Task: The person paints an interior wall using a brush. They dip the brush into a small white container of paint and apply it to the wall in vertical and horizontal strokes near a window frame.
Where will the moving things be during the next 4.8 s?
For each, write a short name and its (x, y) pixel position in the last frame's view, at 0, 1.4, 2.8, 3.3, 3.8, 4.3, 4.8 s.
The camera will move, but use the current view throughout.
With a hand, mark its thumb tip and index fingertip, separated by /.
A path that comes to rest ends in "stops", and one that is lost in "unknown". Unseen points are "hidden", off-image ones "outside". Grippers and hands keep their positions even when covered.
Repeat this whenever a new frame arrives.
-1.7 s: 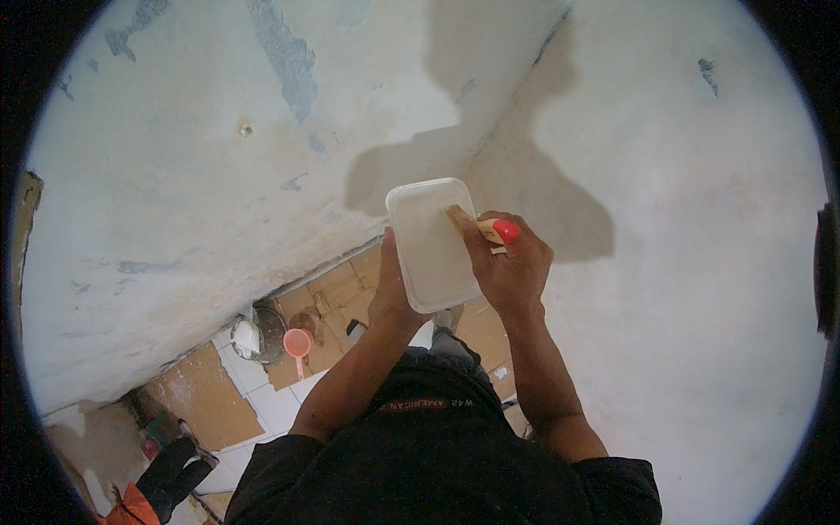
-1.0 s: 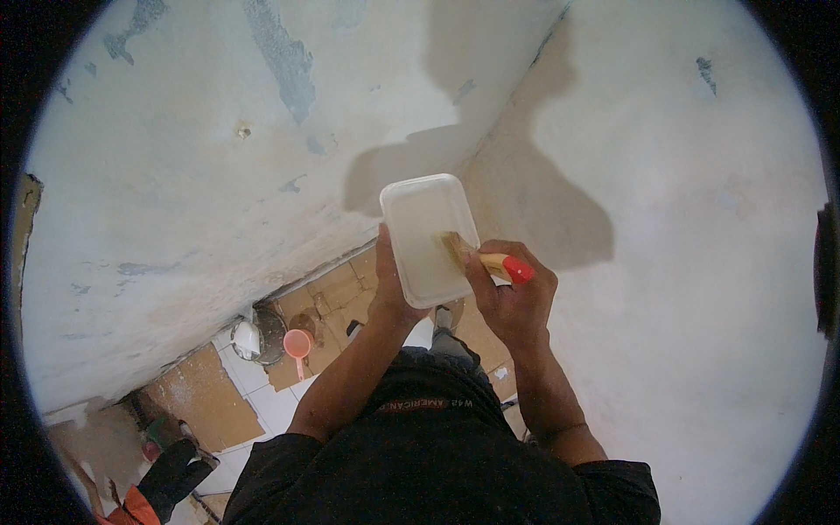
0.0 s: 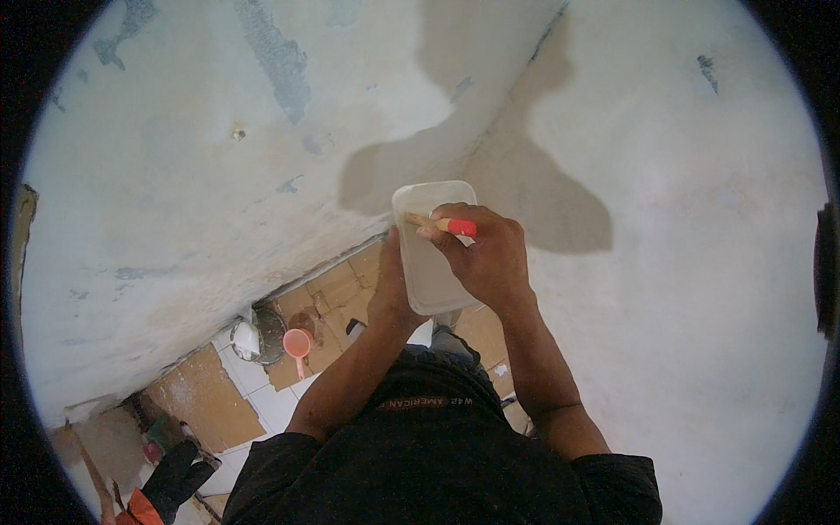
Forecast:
paintbrush with red-tipped wooden handle: (440, 224) (451, 294) (440, 213) (460, 213) (466, 250) (467, 271) (476, 221)
left hand: (388, 226)/(436, 213) (380, 220)/(434, 207) (384, 235)/(429, 221) (383, 232)/(431, 219) (386, 228)/(438, 218) (410, 228)/(440, 220) (395, 227)/(438, 216)
right hand: (430, 229)/(442, 216) (446, 304)/(444, 284) (433, 221)/(441, 212) (450, 216)/(461, 209) (454, 253)/(464, 242) (454, 275)/(462, 260) (468, 222)/(477, 213)

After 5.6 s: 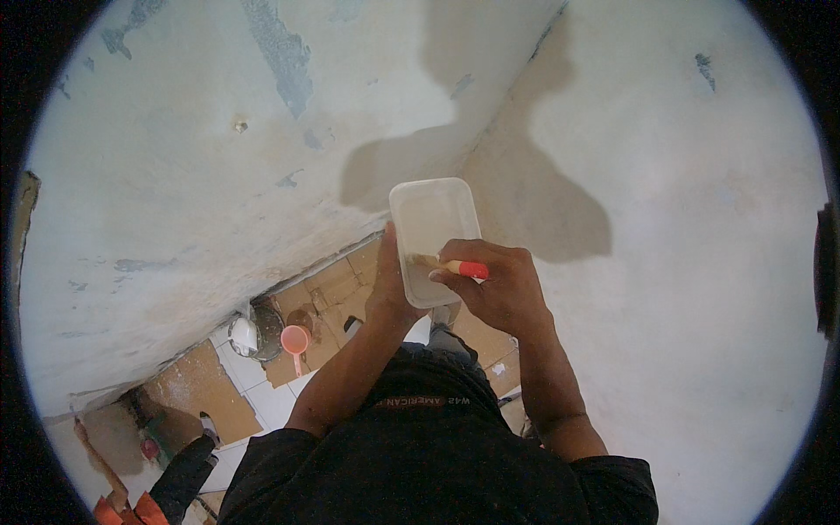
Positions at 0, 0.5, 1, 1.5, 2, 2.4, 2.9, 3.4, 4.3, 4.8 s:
paintbrush with red-tipped wooden handle: (449, 265) (463, 294) (452, 274) (447, 228) (444, 200) (449, 199) (473, 216) (459, 227) (473, 218) (464, 217)
left hand: (394, 221)/(436, 214) (381, 221)/(435, 209) (381, 220)/(435, 209) (412, 228)/(437, 216) (444, 241)/(440, 220) (381, 220)/(428, 207) (389, 206)/(434, 198) (398, 211)/(435, 201) (396, 212)/(434, 204) (405, 211)/(435, 201)
right hand: (439, 277)/(447, 258) (453, 307)/(459, 282) (446, 288)/(446, 268) (438, 240)/(445, 224) (435, 209)/(443, 197) (442, 205)/(450, 195) (456, 224)/(465, 203) (449, 240)/(450, 216) (459, 227)/(468, 210) (453, 208)/(463, 211)

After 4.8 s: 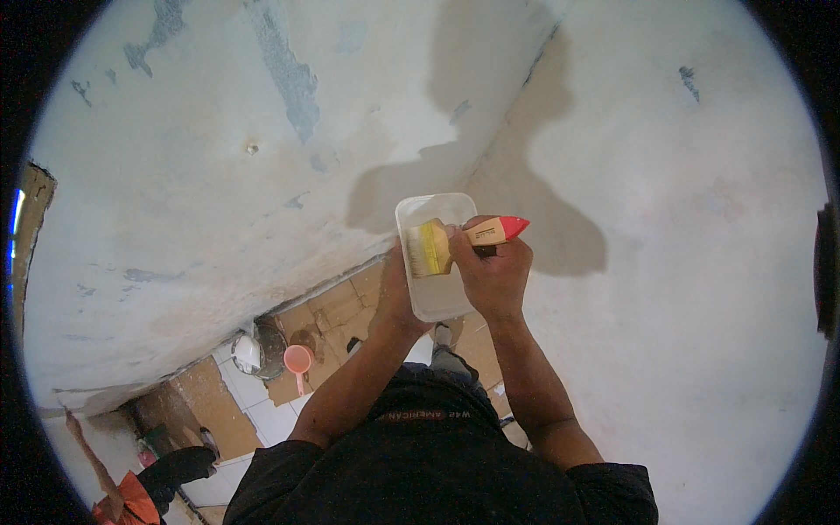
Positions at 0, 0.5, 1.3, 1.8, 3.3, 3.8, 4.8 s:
white rectangular paint container: (440, 257) (435, 256) (411, 237) (394, 231) (376, 253) (377, 251) (370, 261)
paintbrush with red-tipped wooden handle: (465, 239) (463, 252) (473, 202) (496, 94) outside (477, 71) outside
left hand: (409, 234)/(438, 224) (403, 236)/(432, 229) (367, 220)/(406, 198) (351, 222)/(383, 201) (338, 244)/(369, 221) (337, 245)/(368, 222) (334, 257)/(357, 235)
right hand: (454, 231)/(464, 234) (455, 243)/(464, 244) (500, 198)/(497, 194) (509, 101)/(512, 98) outside (475, 53)/(462, 62) outside

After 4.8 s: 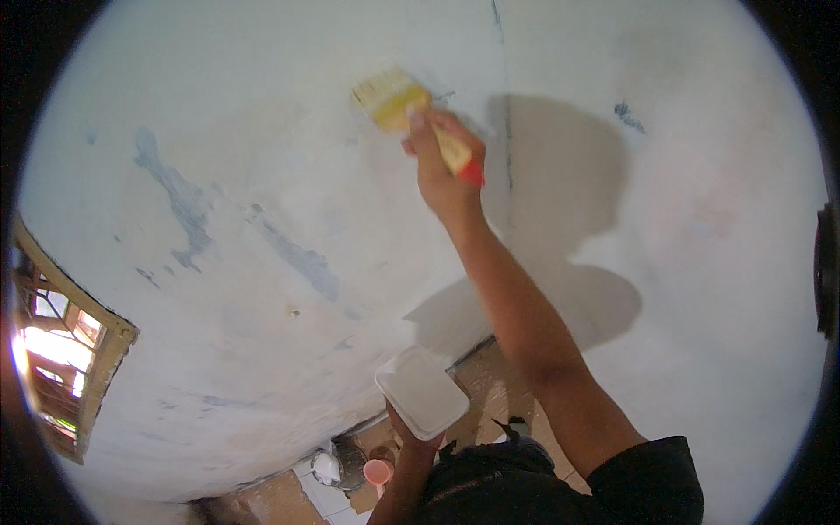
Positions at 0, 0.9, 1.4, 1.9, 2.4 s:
white rectangular paint container: (421, 392) (417, 406) (411, 404) stops
paintbrush with red-tipped wooden handle: (423, 125) (484, 253) (465, 86) (488, 118) (493, 244)
left hand: (387, 392)/(406, 370) (381, 405)/(400, 383) (378, 408)/(396, 386) (371, 406)/(392, 382) (369, 406)/(390, 381)
right hand: (418, 131)/(414, 134) (484, 244)/(477, 243) (470, 93)/(464, 91) (477, 111)/(473, 116) (487, 227)/(482, 233)

